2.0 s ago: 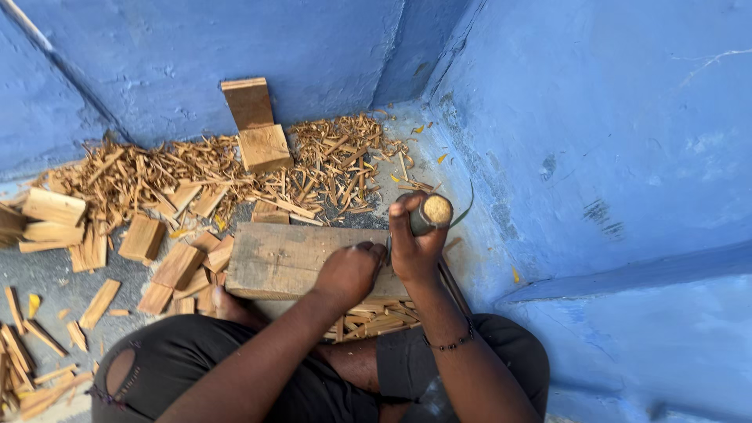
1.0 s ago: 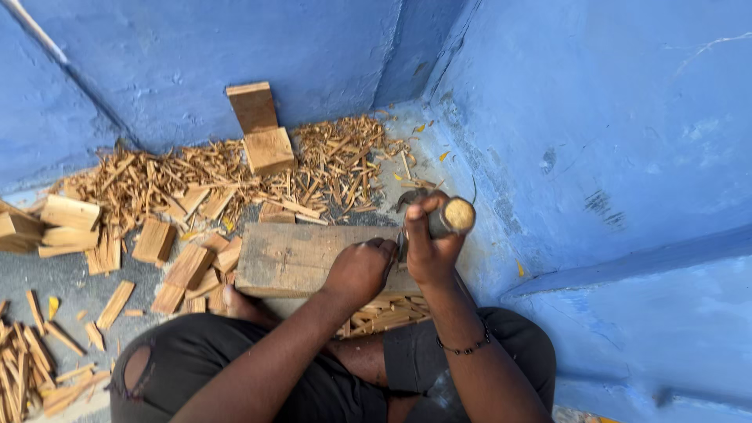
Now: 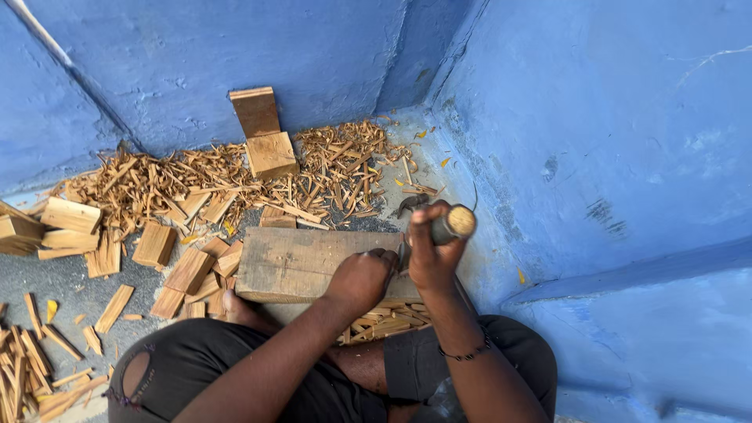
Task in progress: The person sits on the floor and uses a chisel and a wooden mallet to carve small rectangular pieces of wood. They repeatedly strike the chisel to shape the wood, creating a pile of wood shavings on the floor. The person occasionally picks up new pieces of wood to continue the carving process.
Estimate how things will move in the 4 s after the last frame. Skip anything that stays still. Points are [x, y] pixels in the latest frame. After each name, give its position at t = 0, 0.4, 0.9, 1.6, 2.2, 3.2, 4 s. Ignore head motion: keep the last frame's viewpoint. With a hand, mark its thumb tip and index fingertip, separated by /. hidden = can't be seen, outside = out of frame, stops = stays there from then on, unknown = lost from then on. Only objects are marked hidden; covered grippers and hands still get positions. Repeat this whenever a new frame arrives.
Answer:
chisel with dark grip and wooden end: [434, 235] [425, 235] [419, 231] [429, 231] [431, 233] [422, 220] [422, 235]
right hand: [414, 215]/[426, 220] [405, 215]/[416, 222] [401, 212]/[407, 225] [411, 212]/[419, 218] [414, 217]/[419, 225] [400, 203]/[408, 209] [396, 221]/[410, 220]

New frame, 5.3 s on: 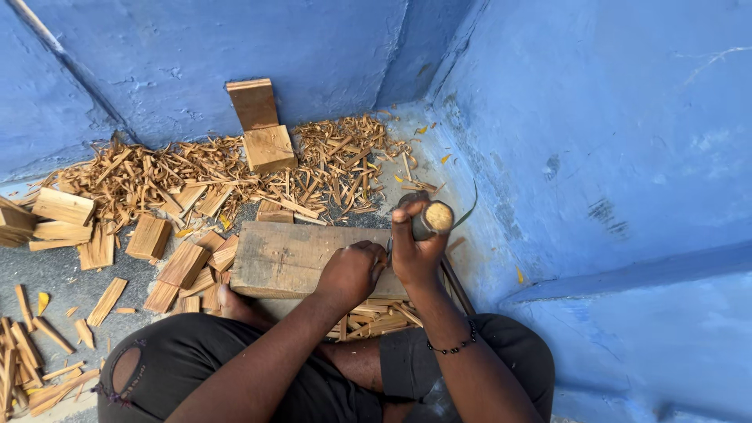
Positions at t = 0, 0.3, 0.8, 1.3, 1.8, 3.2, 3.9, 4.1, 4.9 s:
chisel with dark grip and wooden end: [418, 230] [413, 227] [438, 223] [506, 224] [507, 224] [457, 219] [458, 222] [460, 224] [439, 224]
small thin wood piece: [381, 260] [381, 260] [381, 255] [381, 234] hidden hidden hidden hidden hidden
small rectangular wood block: [224, 253] [224, 253] [224, 253] [224, 253] [224, 253] [224, 253] hidden hidden [220, 168]
left hand: [380, 266]/[380, 261] [377, 268]/[376, 260] [377, 269]/[380, 251] [378, 255]/[369, 235] [422, 266]/[406, 238] [220, 235]/[218, 214] [240, 230]/[232, 221] [239, 237]/[229, 229] [218, 180]/[201, 163]
right hand: [397, 212]/[405, 217] [393, 210]/[403, 213] [436, 195]/[437, 209] [519, 194]/[508, 212] [517, 189]/[505, 210] [449, 187]/[455, 203] [451, 190]/[454, 209] [452, 189]/[456, 208] [427, 196]/[432, 211]

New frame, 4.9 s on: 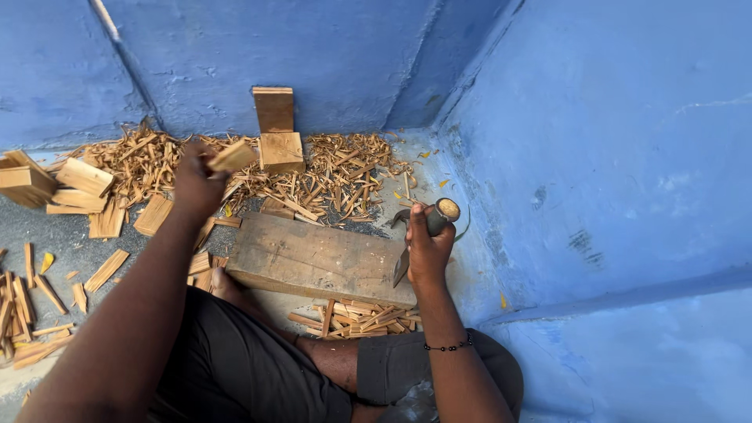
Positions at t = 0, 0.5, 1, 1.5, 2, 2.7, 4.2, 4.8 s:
chisel with dark grip and wooden end: [424, 235] [402, 234] [407, 238] [418, 231] [408, 226] [412, 219] [407, 223] [405, 225]
small rectangular wood block: [233, 157] [363, 221] [353, 234] [367, 264] stops
left hand: [228, 170]/[214, 152] [369, 241]/[368, 227] [348, 224]/[355, 228] [363, 270]/[369, 257] [361, 274]/[373, 257] [362, 270]/[371, 255] [362, 271]/[371, 255] [375, 268]/[372, 258]
right hand: [416, 208]/[419, 223] [370, 228]/[376, 219] [388, 216]/[392, 223] [409, 208]/[419, 212] [390, 205]/[398, 221] [413, 205]/[408, 205] [404, 211]/[403, 210] [400, 211]/[400, 210]

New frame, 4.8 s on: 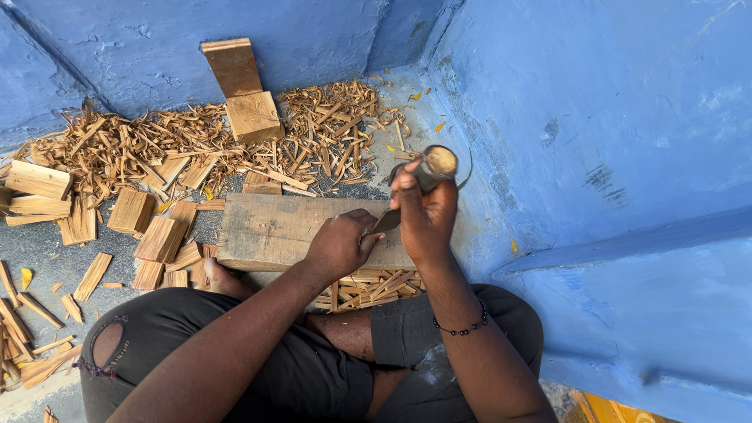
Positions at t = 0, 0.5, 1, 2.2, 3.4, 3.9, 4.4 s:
right hand: [404, 176]/[403, 174] [404, 177]/[405, 174] [407, 176]/[406, 174] [400, 181]/[402, 177] [427, 174]/[425, 174] [427, 177]/[426, 175] [424, 184]/[419, 184]

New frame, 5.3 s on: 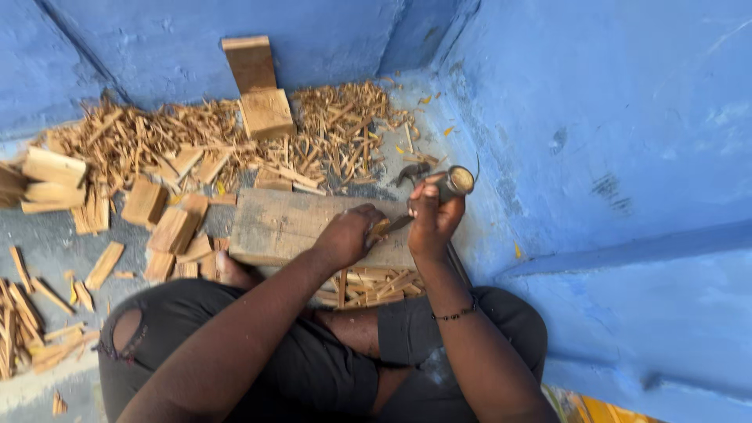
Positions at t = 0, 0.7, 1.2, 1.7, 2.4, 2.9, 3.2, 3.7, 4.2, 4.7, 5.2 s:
small rectangular wood block: [377, 230] [378, 231] [378, 234] [379, 235] [369, 230] [369, 226] [369, 233] [363, 218] [378, 233] stops
left hand: [378, 243]/[386, 224] [375, 242]/[386, 225] [375, 241]/[385, 225] [372, 241]/[382, 228] [366, 241]/[379, 212] [369, 231]/[364, 219] [366, 243]/[375, 222] [359, 227]/[367, 205] [378, 242]/[381, 230] [379, 244]/[385, 230] [380, 245]/[387, 227]
right hand: [430, 186]/[426, 188] [430, 191]/[426, 190] [440, 198]/[433, 196] [415, 197]/[411, 196] [419, 187]/[415, 190] [415, 180]/[414, 187] [415, 180]/[414, 190] [405, 181]/[410, 185] [426, 174]/[433, 179] [406, 172]/[417, 176] [404, 173]/[410, 181]

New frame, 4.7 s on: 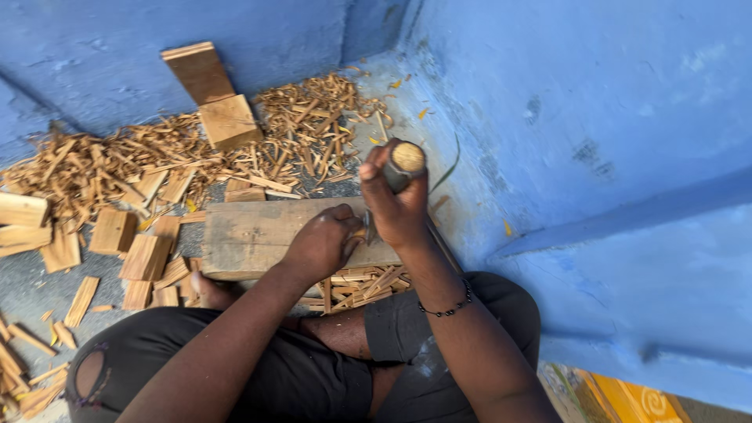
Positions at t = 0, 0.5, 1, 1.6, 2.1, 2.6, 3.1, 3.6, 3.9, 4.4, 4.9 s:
chisel with dark grip and wooden end: [389, 188] [391, 185] [387, 185] [388, 187] [413, 190] [421, 195] [392, 195] [403, 191] [394, 188] [387, 185] [388, 185]
right hand: [361, 169]/[376, 171] [358, 170]/[369, 177] [351, 173]/[365, 180] [354, 174]/[368, 180] [395, 167]/[407, 175] [405, 179]/[418, 182] [366, 178]/[378, 177] [381, 165]/[397, 171] [371, 166]/[387, 172] [355, 168]/[367, 178] [356, 165]/[371, 173]

